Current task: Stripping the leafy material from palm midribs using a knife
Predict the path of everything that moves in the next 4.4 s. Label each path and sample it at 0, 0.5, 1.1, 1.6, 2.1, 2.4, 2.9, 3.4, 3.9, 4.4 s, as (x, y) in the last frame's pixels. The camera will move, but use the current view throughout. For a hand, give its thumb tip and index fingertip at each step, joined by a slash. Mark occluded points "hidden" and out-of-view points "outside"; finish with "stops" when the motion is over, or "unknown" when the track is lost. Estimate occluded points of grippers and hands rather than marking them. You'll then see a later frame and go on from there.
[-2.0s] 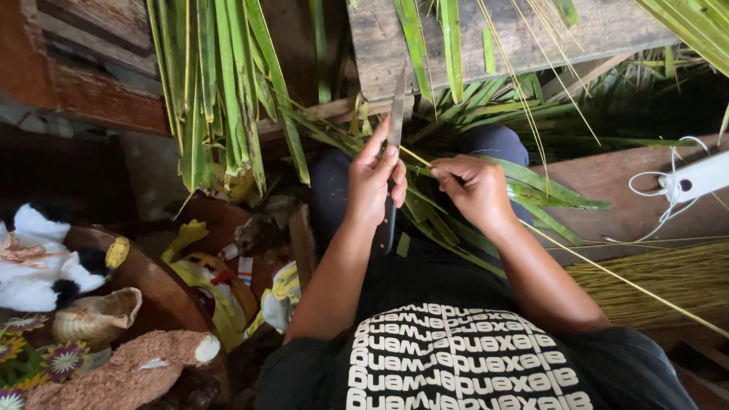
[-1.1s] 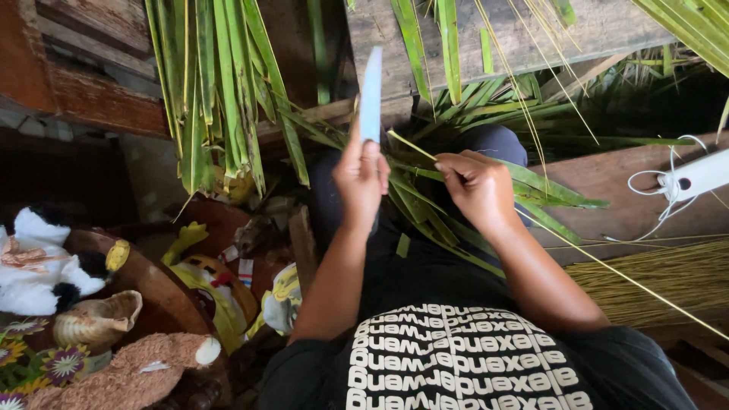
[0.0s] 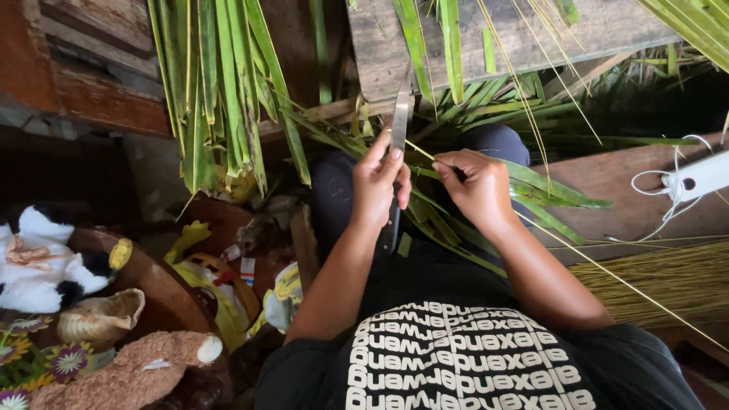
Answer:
kitchen knife with black handle: (398, 148) (379, 145) (369, 140) (383, 179) (508, 213) (553, 248) (608, 286) (645, 309) (638, 310) (554, 268)
thin bare yellow palm midrib: (547, 233) (546, 239) (551, 241) (560, 188) (664, 241) outside outside outside hidden hidden
left hand: (398, 152)/(390, 123) (375, 146)/(364, 118) (368, 144)/(355, 116) (398, 192)/(394, 171) (517, 228)/(512, 217) (556, 264)/(552, 259) (606, 303)/(603, 301) (653, 330)/(648, 319) (649, 329)/(644, 322) (569, 289)/(566, 283)
right hand: (441, 166)/(435, 167) (440, 171)/(436, 170) (449, 174)/(441, 173) (424, 199)/(416, 196) (524, 228)/(522, 227) (574, 266)/(573, 263) (640, 299)/(646, 300) (671, 315)/(674, 319) (682, 334)/(678, 333) (586, 288)/(587, 278)

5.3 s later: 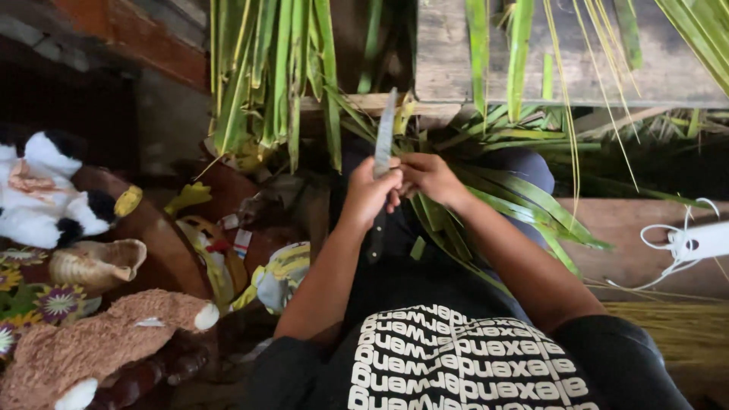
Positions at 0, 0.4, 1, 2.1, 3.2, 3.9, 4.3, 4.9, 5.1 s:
kitchen knife with black handle: (380, 171) (332, 170) (339, 162) (326, 141) (329, 129) (325, 131) (319, 132) (364, 148) (381, 148)
green palm leaflet: hidden hidden hidden (317, 51) (337, 96) (360, 85) (389, 68) (386, 66) (424, 58)
left hand: (400, 174)/(395, 164) (341, 168)/(343, 161) (350, 160)/(351, 154) (336, 142)/(336, 139) (339, 125)/(316, 111) (334, 131)/(338, 141) (327, 130)/(331, 138) (376, 142)/(368, 144) (386, 149)/(380, 144)
right hand: (398, 168)/(392, 168) (322, 159)/(324, 167) (347, 143)/(365, 150) (317, 69)/(314, 61) (349, 144)/(355, 129) (401, 155)/(397, 145) (445, 152)/(442, 145) (447, 139)/(436, 126) (471, 134)/(465, 112)

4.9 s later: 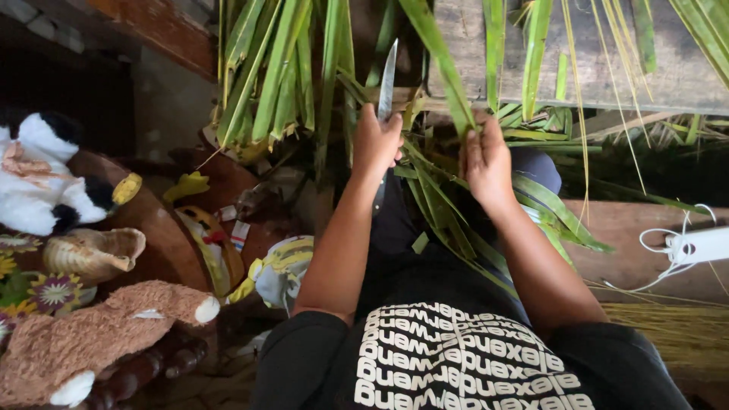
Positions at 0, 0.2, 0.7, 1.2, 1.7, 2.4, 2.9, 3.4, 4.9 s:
kitchen knife with black handle: (383, 121) (401, 125) (432, 142) (462, 163) (478, 175) (471, 173) (473, 174) (471, 173) (462, 157)
green palm leaflet: (431, 34) (477, 34) (528, 61) (473, 59) (468, 75) (462, 78) (467, 79) (462, 78) (441, 76)
left hand: (397, 117)/(388, 118) (407, 127)/(401, 121) (436, 142)/(441, 136) (462, 162)/(467, 148) (477, 176)/(479, 143) (471, 175)/(474, 144) (471, 177)/(475, 148) (465, 175)/(473, 152) (463, 162)/(463, 132)
right hand: (475, 132)/(466, 115) (503, 131)/(504, 107) (525, 152)/(526, 130) (500, 163)/(488, 154) (486, 169)/(481, 166) (487, 159)/(479, 166) (490, 162)/(483, 164) (491, 165)/(485, 172) (480, 163)/(472, 178)

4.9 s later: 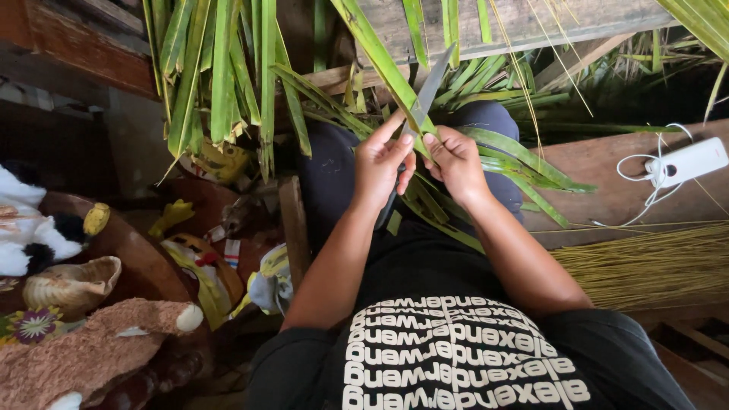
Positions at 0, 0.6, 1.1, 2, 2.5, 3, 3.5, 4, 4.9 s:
kitchen knife with black handle: (409, 132) (398, 122) (423, 145) (414, 132) (398, 114) (411, 124) (394, 113) (404, 124) (385, 120)
green palm leaflet: (371, 48) (365, 49) (408, 40) (373, 31) (364, 45) (381, 54) (373, 78) (385, 93) (388, 112)
left hand: (410, 137)/(405, 106) (398, 129)/(392, 104) (420, 153)/(416, 117) (413, 143)/(405, 111) (399, 128)/(388, 96) (413, 135)/(403, 107) (395, 125)/(384, 100) (401, 136)/(392, 111) (381, 125)/(371, 103)
right hand: (429, 136)/(424, 153) (432, 150)/(422, 154) (441, 137)/(431, 136) (436, 149)/(430, 155) (436, 151)/(427, 150) (435, 138)/(423, 136) (435, 150)/(428, 151) (430, 144)/(424, 150) (432, 144)/(426, 146)

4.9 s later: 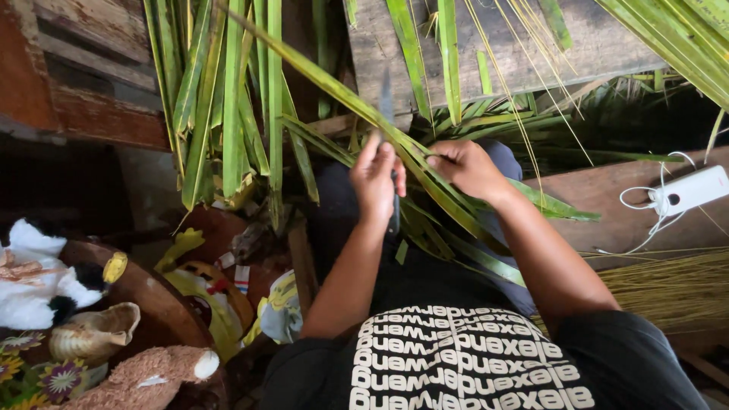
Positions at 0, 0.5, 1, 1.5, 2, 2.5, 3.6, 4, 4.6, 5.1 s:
kitchen knife with black handle: (390, 141) (398, 143) (376, 139) (380, 131) (406, 139) (356, 126) (409, 156) (405, 155) (432, 167) (430, 161)
green palm leaflet: (393, 134) (412, 147) (432, 158) (448, 154) (450, 155) (470, 141) (419, 126) (419, 128) (423, 128) (431, 125)
left hand: (386, 146)/(377, 125) (398, 151)/(387, 130) (377, 142)/(363, 123) (380, 132)/(367, 113) (407, 145)/(395, 122) (353, 130)/(337, 105) (412, 155)/(404, 121) (405, 155)/(401, 124) (429, 171)/(428, 136) (429, 163)/(430, 134)
right hand: (433, 165)/(428, 166) (421, 151)/(418, 152) (444, 166)/(437, 166) (448, 157)/(442, 159) (432, 146)/(424, 140) (461, 149)/(459, 149) (440, 149)/(445, 158) (445, 155)/(446, 161) (451, 148)/(447, 149) (452, 149)/(449, 147)

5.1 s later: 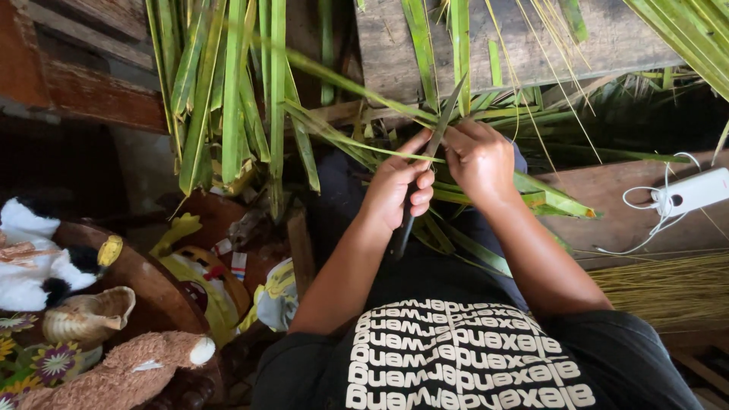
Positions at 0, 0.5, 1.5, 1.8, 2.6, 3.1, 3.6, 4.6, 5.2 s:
kitchen knife with black handle: (427, 157) (426, 155) (423, 150) (414, 138) (393, 133) (392, 131) (401, 136) (385, 131) (391, 133)
green palm leaflet: (427, 120) (424, 124) (421, 121) (420, 124) (408, 132) (416, 136) (415, 139) (416, 145) (418, 147)
left hand: (426, 159)/(427, 129) (426, 158)/(423, 126) (423, 152)/(417, 125) (413, 144)/(406, 116) (393, 137)/(384, 112) (393, 136)/(382, 110) (399, 139)/(392, 113) (381, 135)/(374, 114) (389, 135)/(381, 113)
right hand: (450, 144)/(446, 142) (445, 148)/(442, 145) (443, 145)/(441, 138) (445, 148)/(436, 145) (431, 148)/(421, 136) (433, 145)/(423, 139) (421, 137)/(411, 128) (428, 145)/(418, 142) (428, 140)/(414, 135)

